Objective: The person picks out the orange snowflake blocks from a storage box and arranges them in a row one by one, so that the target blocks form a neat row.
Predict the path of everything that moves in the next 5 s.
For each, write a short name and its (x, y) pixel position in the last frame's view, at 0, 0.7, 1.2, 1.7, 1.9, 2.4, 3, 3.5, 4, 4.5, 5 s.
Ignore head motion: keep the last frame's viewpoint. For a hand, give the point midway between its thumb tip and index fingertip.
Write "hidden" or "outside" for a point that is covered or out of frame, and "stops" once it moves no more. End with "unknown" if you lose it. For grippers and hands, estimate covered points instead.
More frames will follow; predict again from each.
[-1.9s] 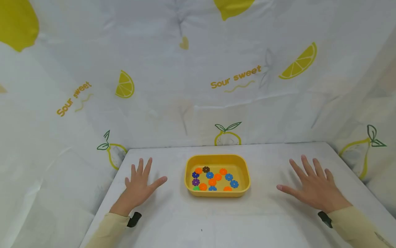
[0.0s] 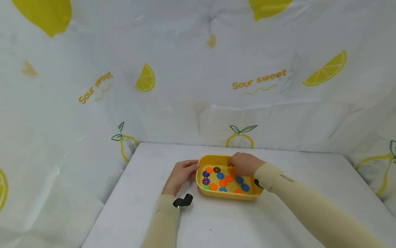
orange snowflake block: (233, 174) (231, 175) (230, 174) (233, 171) (239, 169) (261, 167) (278, 174) (276, 178) stops
right hand: (235, 174) (235, 174) (235, 174) (238, 174) (243, 173) (264, 171) (281, 177) (280, 181) (279, 182) (280, 182) (264, 167)

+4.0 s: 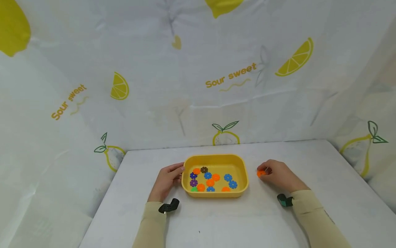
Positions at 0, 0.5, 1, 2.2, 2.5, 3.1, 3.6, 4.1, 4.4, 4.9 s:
orange snowflake block: (226, 189) (226, 189) (226, 189) hidden hidden (220, 187) (218, 176) (226, 168) (231, 168) (253, 166)
right hand: (265, 176) (265, 176) (247, 163) (222, 187) (222, 187) (222, 187) (222, 180) (229, 172) (234, 170) (257, 168)

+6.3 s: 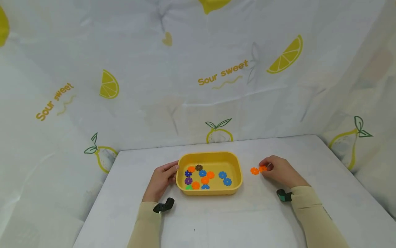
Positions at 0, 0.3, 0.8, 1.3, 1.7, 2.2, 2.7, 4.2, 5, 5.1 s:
orange snowflake block: (210, 175) (210, 175) (210, 175) (210, 175) (210, 175) (210, 175) (209, 174) (220, 160) (262, 162) (265, 163)
right hand: (267, 172) (266, 172) (265, 172) (261, 166) (233, 158) (214, 170) (212, 177) (223, 162) (265, 164) (268, 165)

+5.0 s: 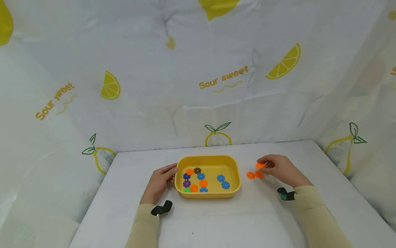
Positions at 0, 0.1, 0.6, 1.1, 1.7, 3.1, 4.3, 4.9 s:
orange snowflake block: (260, 165) (263, 167) (268, 172) stops
right hand: (263, 168) (266, 169) (272, 174) (272, 175) (271, 175) (253, 163) (204, 183) (203, 184)

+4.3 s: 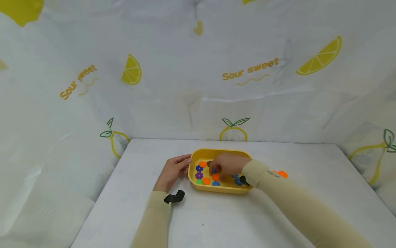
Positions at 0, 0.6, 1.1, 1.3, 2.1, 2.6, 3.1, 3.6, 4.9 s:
orange snowflake block: (216, 177) (215, 176) (217, 168) (220, 166) (250, 161) (282, 166) (294, 170) (294, 173) (294, 173)
right hand: (218, 178) (217, 180) (220, 172) (224, 169) (256, 163) (287, 168) (300, 172) (299, 175) (299, 176)

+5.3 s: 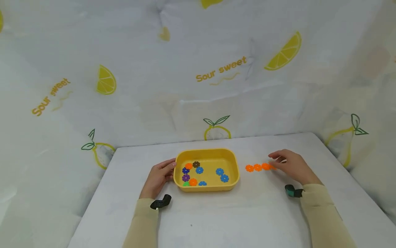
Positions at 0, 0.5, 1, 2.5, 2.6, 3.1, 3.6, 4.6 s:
orange snowflake block: (193, 182) (193, 182) (193, 182) (192, 182) (192, 182) (195, 169) (211, 159) (271, 158)
right hand: (274, 161) (242, 153) (209, 163) (194, 184) (194, 184) (196, 173) (213, 162) (273, 160)

